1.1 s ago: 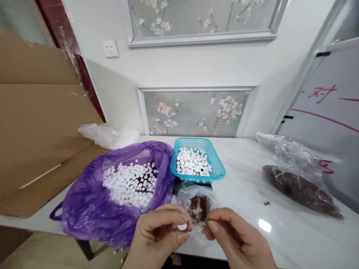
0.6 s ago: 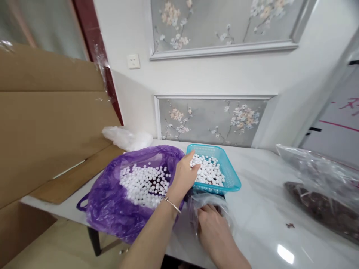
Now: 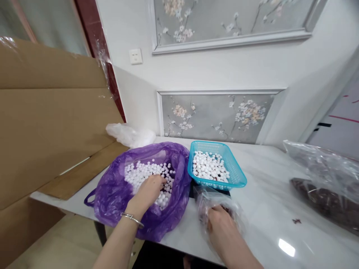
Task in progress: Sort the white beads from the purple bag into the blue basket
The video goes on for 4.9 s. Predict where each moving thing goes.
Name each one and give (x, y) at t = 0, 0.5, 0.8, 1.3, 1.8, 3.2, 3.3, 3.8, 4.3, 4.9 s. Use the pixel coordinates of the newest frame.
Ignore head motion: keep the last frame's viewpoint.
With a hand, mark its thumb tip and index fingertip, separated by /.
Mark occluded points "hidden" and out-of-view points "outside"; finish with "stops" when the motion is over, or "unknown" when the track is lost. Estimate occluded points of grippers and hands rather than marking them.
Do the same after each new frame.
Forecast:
white bead: hidden hidden (179, 185) (218, 216) (220, 220) (218, 223) (218, 223) (218, 226) (219, 226) (203, 212)
small brown bead cap: hidden hidden hidden hidden (230, 219) (224, 226) (223, 225) (222, 226) (221, 224) hidden
left hand: (159, 186)/(167, 183) (160, 183)/(165, 184) (180, 187)/(182, 184) (221, 215)/(222, 215) (223, 218)/(226, 219) (219, 222)/(220, 219) (219, 222)/(219, 218) (219, 227)/(221, 224) (220, 224)/(222, 224) (208, 213)/(206, 209)
right hand: (214, 217)/(203, 220) (219, 209)/(209, 214) (229, 216)/(215, 210) (236, 218)/(221, 207) (236, 222)/(227, 216) (223, 229)/(225, 231) (223, 230)/(224, 232) (219, 231)/(223, 233) (221, 227)/(223, 226) (229, 229)/(220, 230)

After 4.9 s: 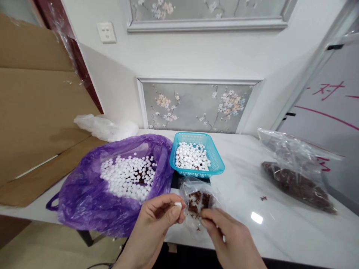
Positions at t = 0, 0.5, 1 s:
left hand: (182, 206)/(182, 202) (184, 194)/(184, 189) (171, 151)/(172, 142)
right hand: (205, 217)/(197, 219) (208, 224)/(192, 219) (202, 215)/(195, 214)

